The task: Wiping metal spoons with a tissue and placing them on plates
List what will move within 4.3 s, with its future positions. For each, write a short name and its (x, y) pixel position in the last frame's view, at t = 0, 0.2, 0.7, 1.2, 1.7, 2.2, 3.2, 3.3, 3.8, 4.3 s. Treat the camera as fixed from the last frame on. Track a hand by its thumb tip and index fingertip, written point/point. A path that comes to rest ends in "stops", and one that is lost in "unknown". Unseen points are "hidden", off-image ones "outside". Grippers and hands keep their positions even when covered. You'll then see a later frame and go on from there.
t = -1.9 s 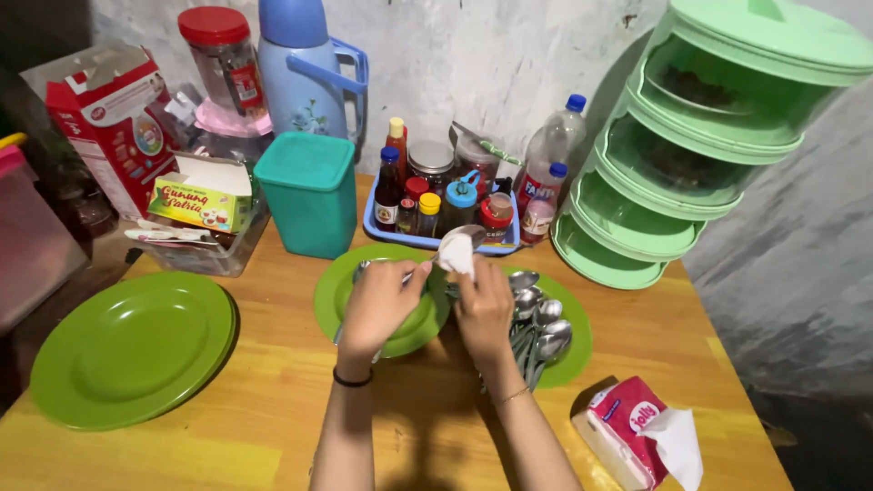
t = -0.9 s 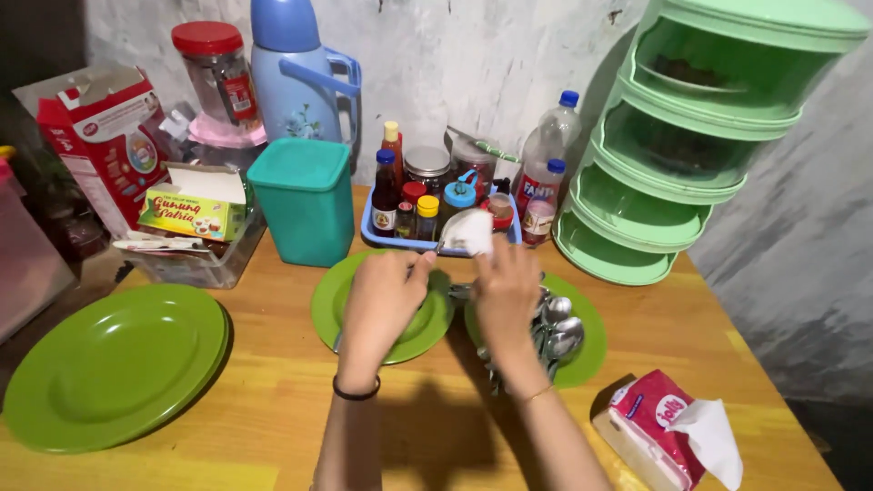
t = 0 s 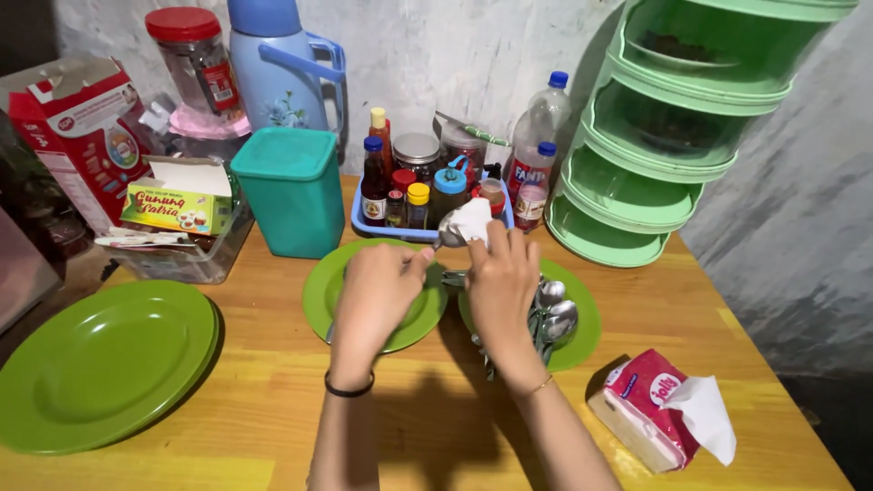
white tissue: (472, 220) (455, 227) (461, 232) (475, 221) (454, 234) (478, 221) (460, 225) (468, 219) (474, 221) (465, 222)
left hand: (424, 254)/(422, 287) (427, 249)/(423, 280) (431, 243)/(428, 277) (425, 251)/(424, 283) (419, 248)/(420, 281) (437, 252)/(433, 281) (431, 240)/(429, 267) (423, 245)/(422, 273) (442, 243)/(437, 268) (434, 242)/(433, 273)
right hand: (486, 258)/(475, 252) (468, 261)/(455, 262) (471, 272)/(459, 263) (497, 267)/(478, 253) (477, 275)/(450, 264) (493, 258)/(478, 249) (470, 275)/(457, 257) (485, 265)/(471, 250) (489, 260)/(473, 249) (472, 258)/(464, 252)

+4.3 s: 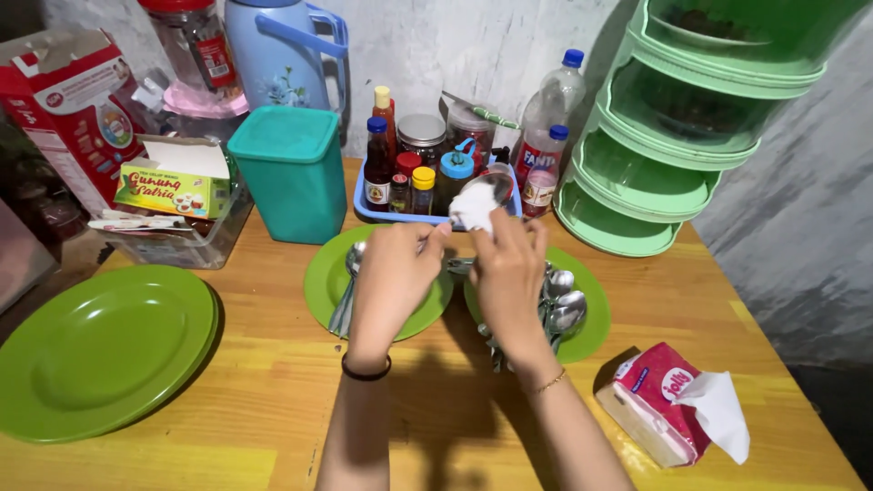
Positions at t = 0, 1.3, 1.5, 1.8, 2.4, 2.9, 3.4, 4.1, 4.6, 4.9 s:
white tissue: (473, 207) (572, 181) (556, 180) (493, 200) (514, 209) (534, 201) (517, 202) (480, 217) (494, 210) (513, 204)
metal spoon: (445, 228) (436, 218) (437, 208) (450, 208) (466, 244) (465, 230) (463, 227) (454, 231) (454, 239) (459, 237)
left hand: (442, 229)/(440, 261) (422, 222)/(438, 252) (428, 219)/(435, 242) (443, 215)/(446, 237) (478, 240)/(467, 267) (461, 231)/(450, 271) (458, 227)/(443, 271) (452, 229)/(441, 268) (449, 239)/(445, 267) (461, 236)/(450, 270)
right hand: (481, 245)/(472, 238) (568, 210)/(557, 184) (548, 213)/(539, 186) (509, 229)/(488, 216) (521, 236)/(509, 225) (537, 230)/(522, 222) (524, 229)/(512, 224) (485, 227)/(476, 236) (509, 236)/(492, 230) (521, 231)/(505, 222)

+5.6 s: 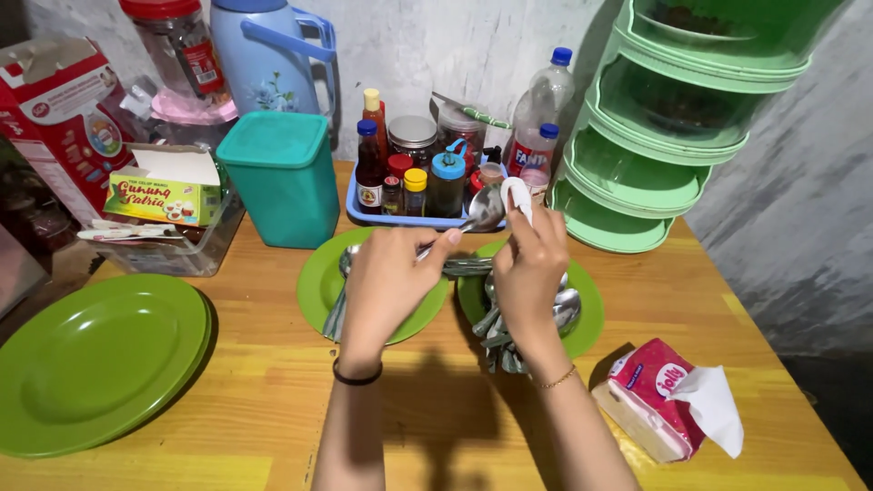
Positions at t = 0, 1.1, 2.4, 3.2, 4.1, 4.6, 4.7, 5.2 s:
white tissue: (517, 196) (501, 203) (528, 194) (496, 198) (486, 207) (488, 205) (487, 207) (478, 212)
right hand: (519, 232)/(506, 217) (504, 236)/(497, 220) (523, 230)/(510, 209) (500, 232)/(493, 220) (487, 249)/(486, 235) (495, 249)/(489, 231) (494, 250)/(486, 231) (489, 247)/(477, 242)

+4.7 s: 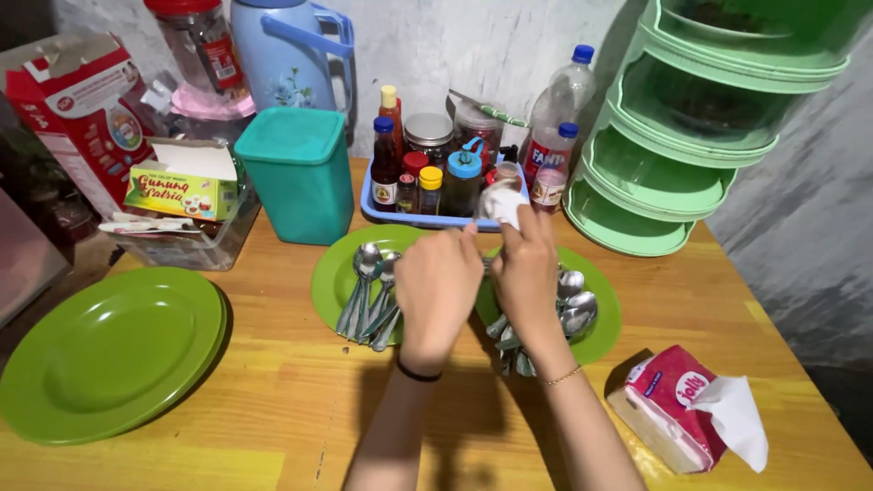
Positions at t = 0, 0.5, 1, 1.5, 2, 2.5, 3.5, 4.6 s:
white tissue: (503, 205) (493, 211) (533, 189) (560, 211) (514, 209) (499, 217) (547, 198) (450, 275)
metal spoon: (473, 222) (465, 227) (468, 230) (452, 205) (497, 208) (512, 218) (540, 239) (459, 224)
left hand: (471, 229)/(465, 260) (459, 232)/(453, 263) (460, 236)/(454, 268) (445, 216)/(450, 256) (487, 224)/(500, 250) (498, 246)/(513, 264) (507, 272)/(510, 307) (469, 224)/(464, 213)
right hand: (509, 249)/(501, 230) (505, 246)/(492, 241) (528, 224)/(517, 214) (565, 208)/(565, 208) (582, 197)/(540, 197) (505, 237)/(496, 228) (551, 214)/(547, 213) (458, 278)/(443, 259)

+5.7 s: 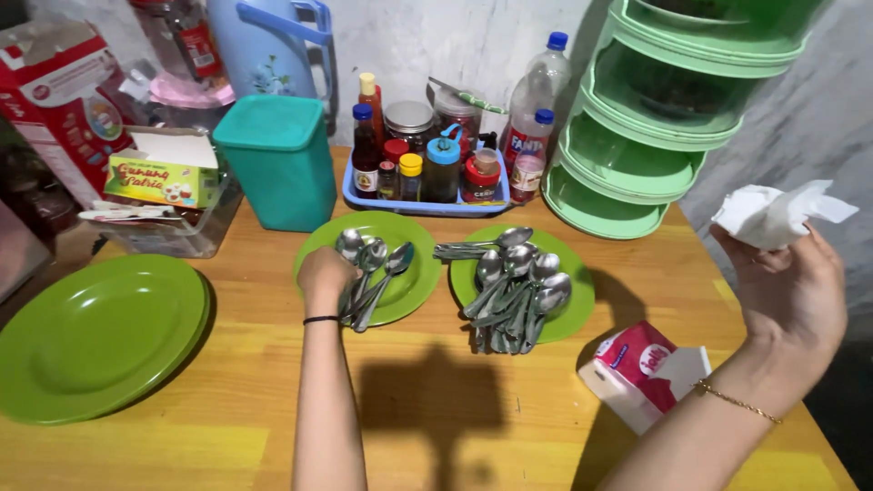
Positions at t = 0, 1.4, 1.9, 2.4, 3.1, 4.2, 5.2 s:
white tissue: (777, 214) (815, 231) (699, 195) (510, 190) (540, 176) (540, 177) (509, 182)
metal spoon: (349, 280) (367, 286) stops
metal spoon: hidden hidden (513, 207) (467, 195) (488, 220) (492, 218) (503, 205)
left hand: (360, 274)/(344, 277) (520, 290)/(515, 282) (507, 216)/(511, 213) (458, 212)/(473, 216) (490, 227)/(501, 241) (486, 226)/(496, 228) (499, 211)/(512, 225)
right hand: (780, 221)/(770, 214) (820, 239)/(802, 224) (707, 210)/(701, 198) (521, 185)/(500, 182) (541, 193)/(545, 176) (547, 190)/(538, 188) (514, 202)/(509, 197)

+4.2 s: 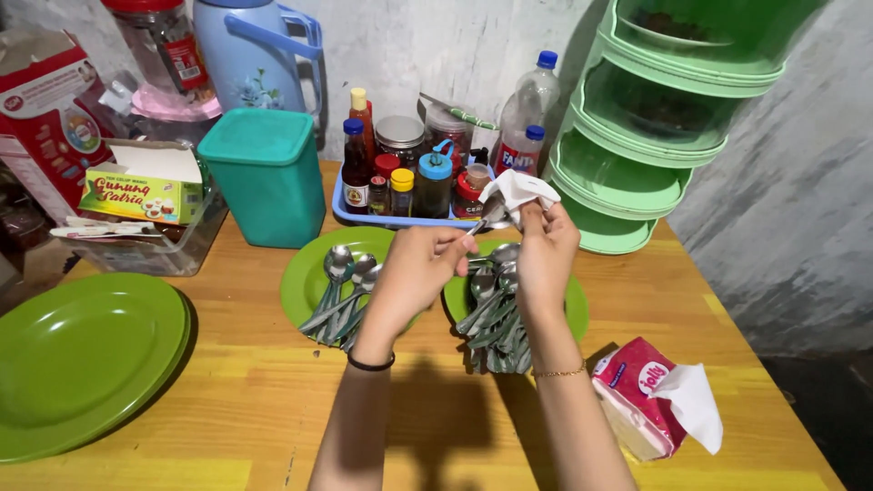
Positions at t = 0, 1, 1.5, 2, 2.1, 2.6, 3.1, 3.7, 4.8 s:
white tissue: (520, 191) (489, 195) (515, 190) (485, 204) (486, 205) (529, 192) (520, 196) (496, 206) (495, 205)
metal spoon: (472, 232) (482, 219) (470, 233) (470, 227) (469, 228) (479, 236) (470, 237) (478, 233) (487, 222)
left hand: (466, 241)/(476, 242) (479, 225)/(492, 239) (467, 243)/(479, 255) (461, 235)/(474, 236) (464, 235)/(476, 236) (473, 249)/(485, 247) (463, 243)/(473, 239) (476, 240)/(485, 236) (459, 248)/(472, 272)
right hand: (527, 204)/(518, 202) (494, 216)/(489, 211) (516, 203)/(509, 197) (481, 223)/(477, 208) (479, 225)/(481, 206) (524, 212)/(532, 187) (519, 209)/(520, 199) (488, 224)/(491, 214) (501, 221)/(492, 218)

